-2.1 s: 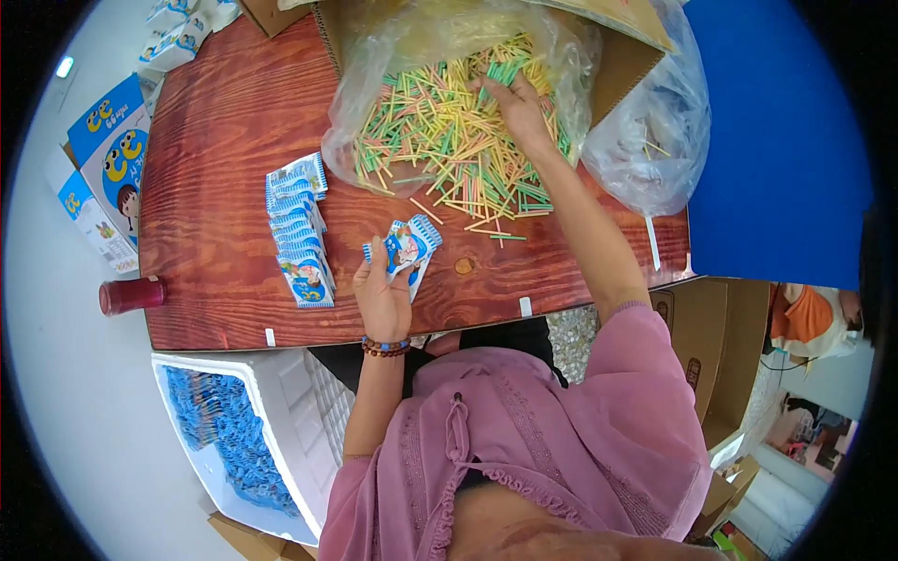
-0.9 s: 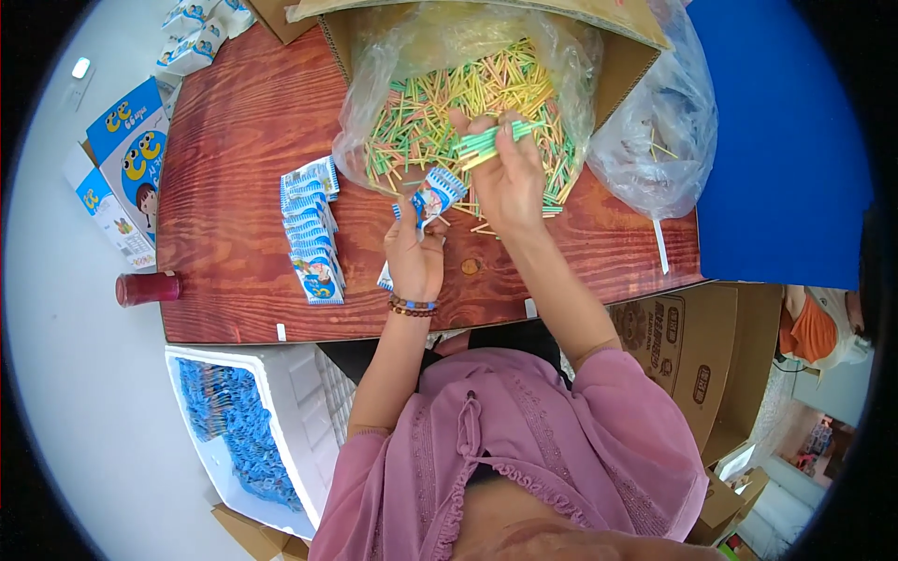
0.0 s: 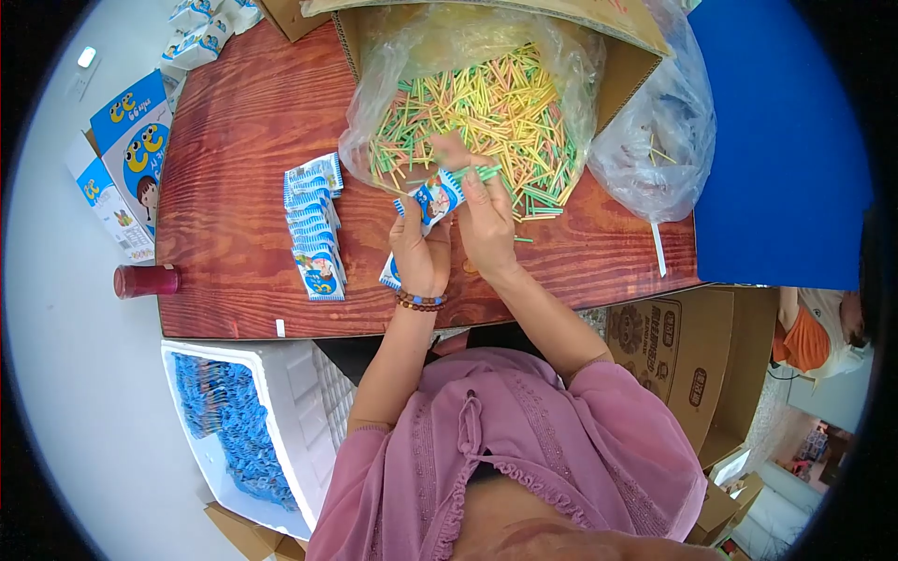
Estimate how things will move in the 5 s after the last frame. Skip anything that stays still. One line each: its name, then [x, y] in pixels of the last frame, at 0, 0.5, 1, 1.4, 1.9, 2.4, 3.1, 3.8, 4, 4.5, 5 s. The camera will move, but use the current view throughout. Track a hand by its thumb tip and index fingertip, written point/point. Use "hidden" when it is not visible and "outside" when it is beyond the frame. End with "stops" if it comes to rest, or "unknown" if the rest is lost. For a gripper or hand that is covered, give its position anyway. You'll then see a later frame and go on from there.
blue and white candy packet: [432, 199] [423, 203] [404, 185] [385, 194] [317, 284] [319, 290] stops
blue and white candy packet: hidden hidden hidden [408, 258] [408, 258] [405, 261] [397, 245] [399, 241] [410, 237] [398, 240] [391, 248]
bunch of mostly green candy sticks: [473, 175] [435, 173] hidden hidden hidden hidden hidden hidden hidden hidden hidden
left hand: [404, 198]/[423, 190] [399, 206]/[415, 189] [380, 198]/[394, 176] [353, 214]/[371, 184] [330, 297]/[299, 290] [332, 290]/[300, 284] [399, 242]/[392, 233] [375, 228]/[387, 231] [383, 225]/[396, 229] [377, 232]/[386, 234] [374, 238]/[384, 241]
right hand: [469, 173]/[451, 162] [439, 176]/[411, 153] [455, 160]/[442, 153] [413, 186]/[407, 185] [324, 269]/[337, 264] [420, 238]/[427, 218] [435, 217]/[429, 216] [453, 213]/[449, 210] [439, 251]/[428, 242] [491, 147]/[486, 143] [507, 128]/[508, 118]

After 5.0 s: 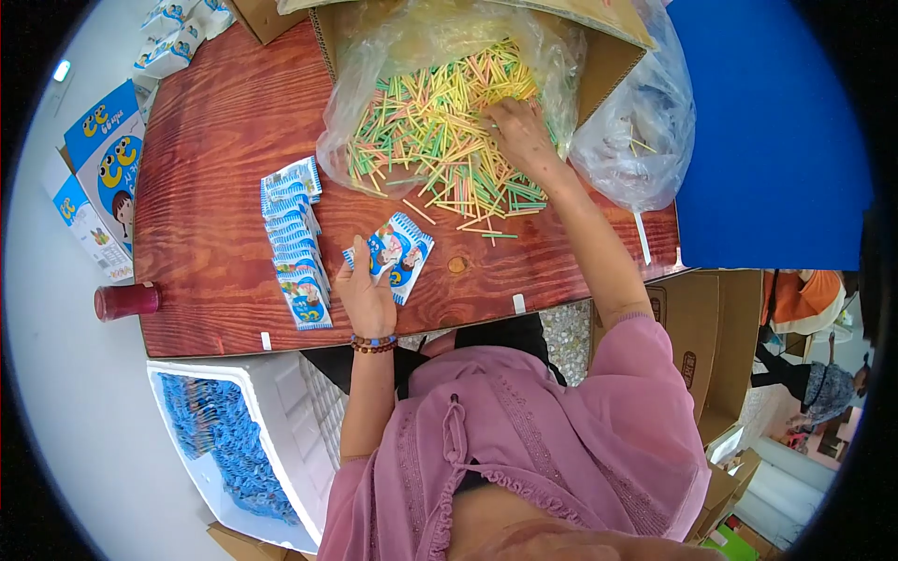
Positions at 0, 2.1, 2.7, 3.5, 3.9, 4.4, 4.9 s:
blue and white candy packet: [377, 252] [388, 251] [406, 223] [410, 213] [403, 212] [395, 216] [365, 215]
bunch of yellow and green candy sticks: hidden [491, 87] [523, 92] [467, 175] [439, 187] [425, 194] hidden
left hand: [357, 242]/[368, 245] [368, 240]/[378, 239] [376, 221]/[390, 220] [373, 208]/[398, 199] [367, 209]/[392, 195] [368, 212]/[391, 193] [346, 221]/[366, 196]
right hand: [488, 124]/[489, 113] [479, 93]/[479, 89] [519, 81]/[502, 78] [463, 167]/[439, 148] [438, 181]/[409, 152] [447, 162]/[406, 130] [428, 162]/[407, 157]

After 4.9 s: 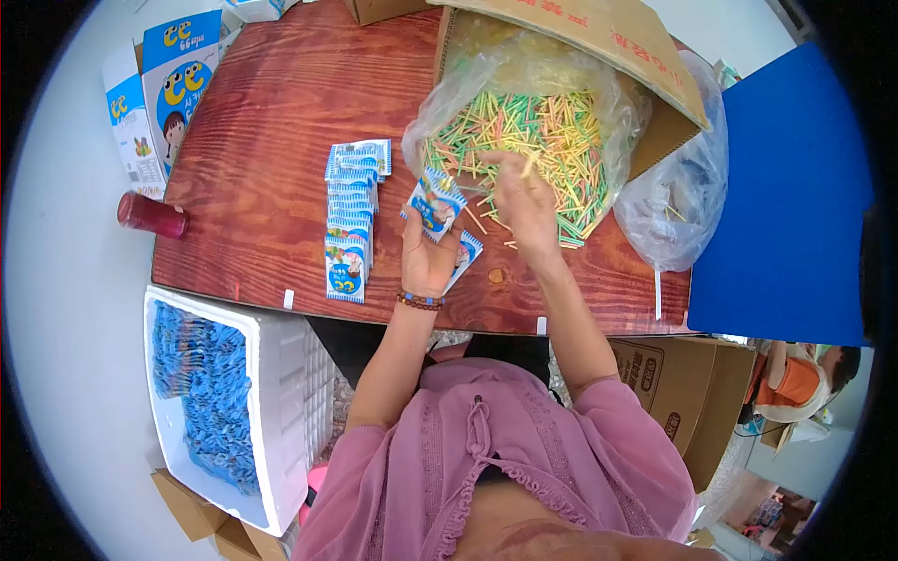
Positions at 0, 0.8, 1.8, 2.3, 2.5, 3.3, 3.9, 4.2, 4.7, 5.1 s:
blue and white candy packet: [435, 203] [348, 271] stops
blue and white candy packet: [462, 257] [462, 257] [442, 243] [439, 231] [436, 229] [445, 234] [453, 241] [455, 240] [442, 240] [435, 244]
left hand: [410, 206]/[432, 189] [344, 293]/[317, 280] [431, 247]/[418, 240] [424, 233]/[424, 228] [422, 232]/[425, 230] [428, 229]/[430, 227] [417, 225]/[428, 232] [424, 228]/[437, 234] [408, 232]/[423, 237] [402, 236]/[417, 240]
right hand: [512, 172]/[491, 163] [360, 255]/[362, 254] [459, 228]/[463, 212] [462, 223]/[463, 224] [461, 229]/[461, 229] [462, 234]/[459, 230] [474, 260]/[475, 237] [462, 263]/[451, 243] [514, 161]/[509, 156] [516, 113]/[532, 120]

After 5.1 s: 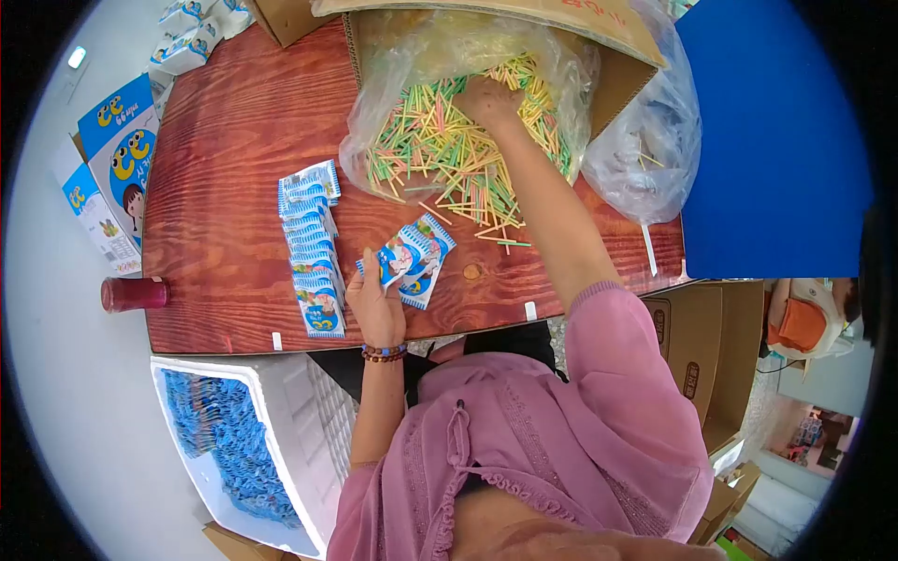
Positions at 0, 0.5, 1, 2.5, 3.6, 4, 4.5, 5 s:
blue and white candy packet: [398, 257] [400, 255] [407, 253] [408, 240] [327, 309] [319, 314] stops
blue and white candy packet: [435, 238] [435, 238] [435, 238] [435, 238] [435, 238] [435, 238] [434, 226] [411, 242]
bunch of green and pink candy sticks: hidden hidden [506, 86] [427, 210] hidden hidden hidden hidden
left hand: [366, 256]/[382, 255] [369, 254]/[383, 252] [374, 251]/[387, 249] [376, 236]/[402, 225] [309, 331]/[294, 320] [338, 326]/[310, 321] [355, 316]/[326, 306] [407, 244]/[409, 239]
right hand: [458, 97]/[477, 99] [462, 98]/[476, 93] [494, 88]/[509, 76] [437, 216]/[421, 196] [337, 289]/[343, 292] [380, 251]/[386, 237] [446, 212]/[448, 204] [439, 233]/[438, 233]

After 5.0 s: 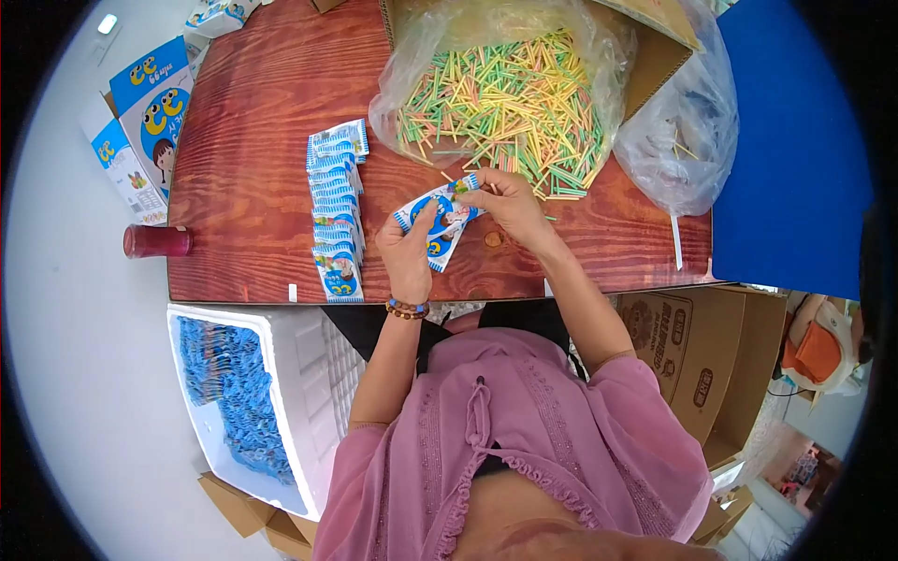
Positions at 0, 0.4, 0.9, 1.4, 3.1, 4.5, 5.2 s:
blue and white candy packet: [436, 206] [436, 212] [438, 215] [425, 226] stops
bunch of mostly yellow candy sticks: hidden hidden hidden hidden hidden [474, 114] [546, 84]
left hand: [429, 205]/[431, 200] [414, 203]/[423, 206] [413, 204]/[428, 206] [403, 213]/[417, 213] [407, 212]/[419, 208] stops
right hand: [462, 196]/[462, 197] [465, 195]/[467, 201] [470, 228]/[462, 222] [492, 111]/[496, 89] [505, 129]/[494, 123] [497, 118]/[488, 109] [537, 85]/[534, 83]

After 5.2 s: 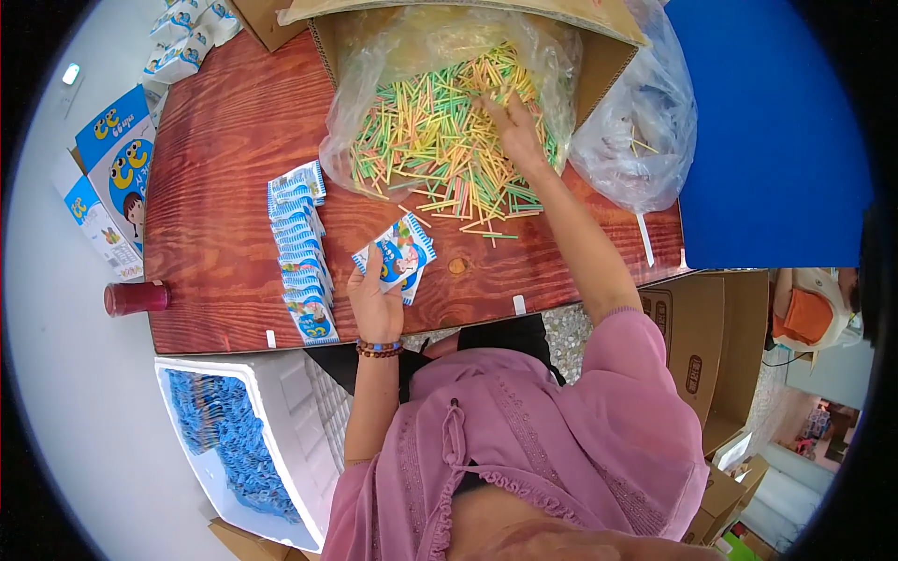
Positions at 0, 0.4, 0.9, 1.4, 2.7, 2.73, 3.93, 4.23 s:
blue and white candy packet: [394, 255] [398, 237] [407, 227] [406, 223] [316, 311] [317, 308] hidden hidden
stack of blue and white candy packets: [300, 265] [300, 265] [300, 265] [300, 265] [300, 265] [303, 270] [302, 314] [301, 288]
bunch of mostly yellow candy sticks: [495, 101] [514, 107] [465, 177] [435, 195] hidden hidden hidden hidden
left hand: [373, 249]/[383, 244] [372, 233]/[390, 232] [377, 224]/[398, 221] [373, 222]/[395, 210] [331, 318]/[274, 320] [341, 308]/[276, 311] [341, 304]/[277, 319] [338, 288]/[273, 292]
right hand: [486, 104]/[484, 102] [519, 93]/[498, 95] [471, 168]/[455, 164] [437, 193]/[413, 184] [326, 290]/[331, 296] [324, 294]/[329, 299] [289, 288]/[290, 279] [292, 262]/[300, 253]

